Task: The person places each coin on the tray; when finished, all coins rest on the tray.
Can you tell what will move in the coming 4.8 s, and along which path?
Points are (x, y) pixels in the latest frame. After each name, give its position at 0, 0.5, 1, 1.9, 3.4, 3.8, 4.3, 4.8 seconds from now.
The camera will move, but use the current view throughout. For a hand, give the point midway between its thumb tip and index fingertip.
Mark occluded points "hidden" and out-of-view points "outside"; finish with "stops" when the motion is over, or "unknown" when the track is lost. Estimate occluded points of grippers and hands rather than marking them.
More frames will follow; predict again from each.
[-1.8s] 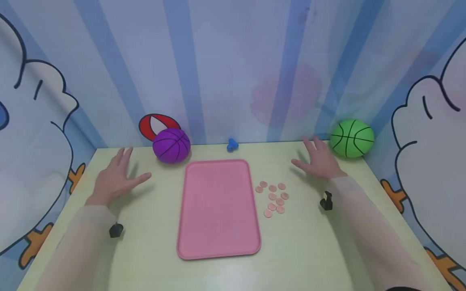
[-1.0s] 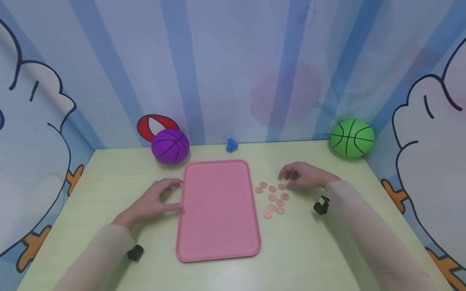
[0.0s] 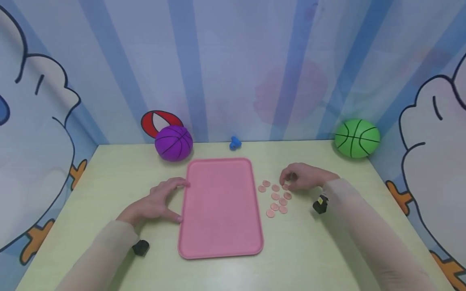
copper coin: (285, 187) (285, 187) (285, 186) (285, 183) (271, 182) (248, 184) (226, 186) (218, 189)
right hand: (281, 184) (281, 184) (280, 183) (279, 181) (267, 180) (245, 181) (225, 183) (217, 186)

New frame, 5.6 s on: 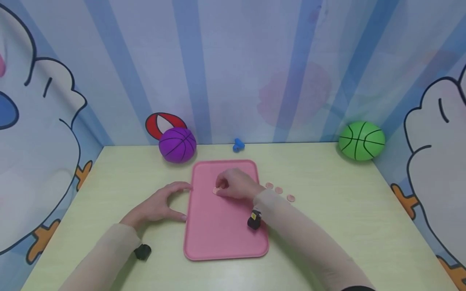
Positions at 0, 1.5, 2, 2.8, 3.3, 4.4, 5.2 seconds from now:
right hand: (217, 187) (250, 182) (273, 185) stops

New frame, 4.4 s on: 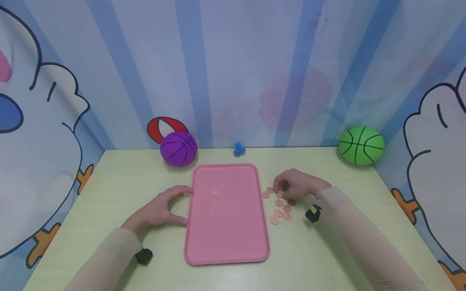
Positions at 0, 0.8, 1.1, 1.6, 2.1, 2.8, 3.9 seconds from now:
copper coin: (280, 194) (280, 194) (280, 193) (280, 193) (280, 192) (256, 189) (231, 191)
right hand: (276, 192) (275, 191) (274, 190) (275, 191) (274, 190) (252, 188) (231, 189)

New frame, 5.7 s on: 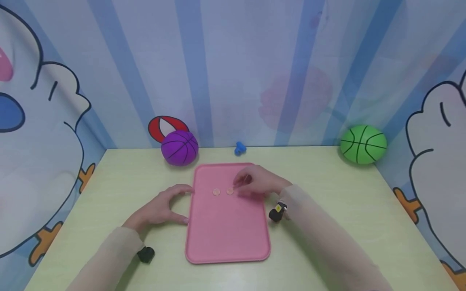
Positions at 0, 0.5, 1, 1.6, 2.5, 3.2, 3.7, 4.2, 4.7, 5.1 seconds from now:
right hand: (235, 185) (259, 183) (274, 187) (275, 195) stops

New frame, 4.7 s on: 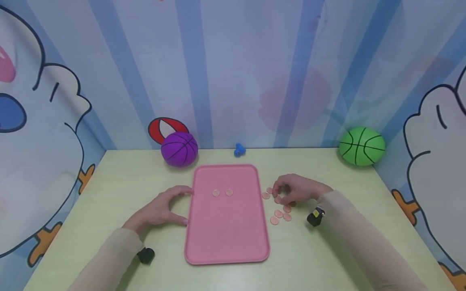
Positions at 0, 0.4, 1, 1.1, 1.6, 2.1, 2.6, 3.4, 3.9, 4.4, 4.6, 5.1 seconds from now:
copper coin: (277, 200) (278, 199) (279, 195) (279, 195) (280, 195) (279, 197) (274, 192) (251, 190) (242, 190) stops
right hand: (273, 196) (274, 196) (276, 193) (276, 193) (274, 193) (274, 194) (269, 190) (248, 187) (240, 188) stops

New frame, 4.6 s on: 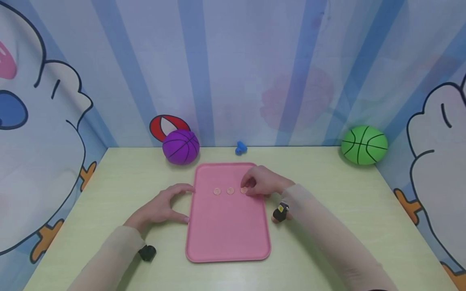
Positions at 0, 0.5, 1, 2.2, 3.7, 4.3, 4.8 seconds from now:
right hand: (243, 186) (242, 186) (254, 181) (268, 185) stops

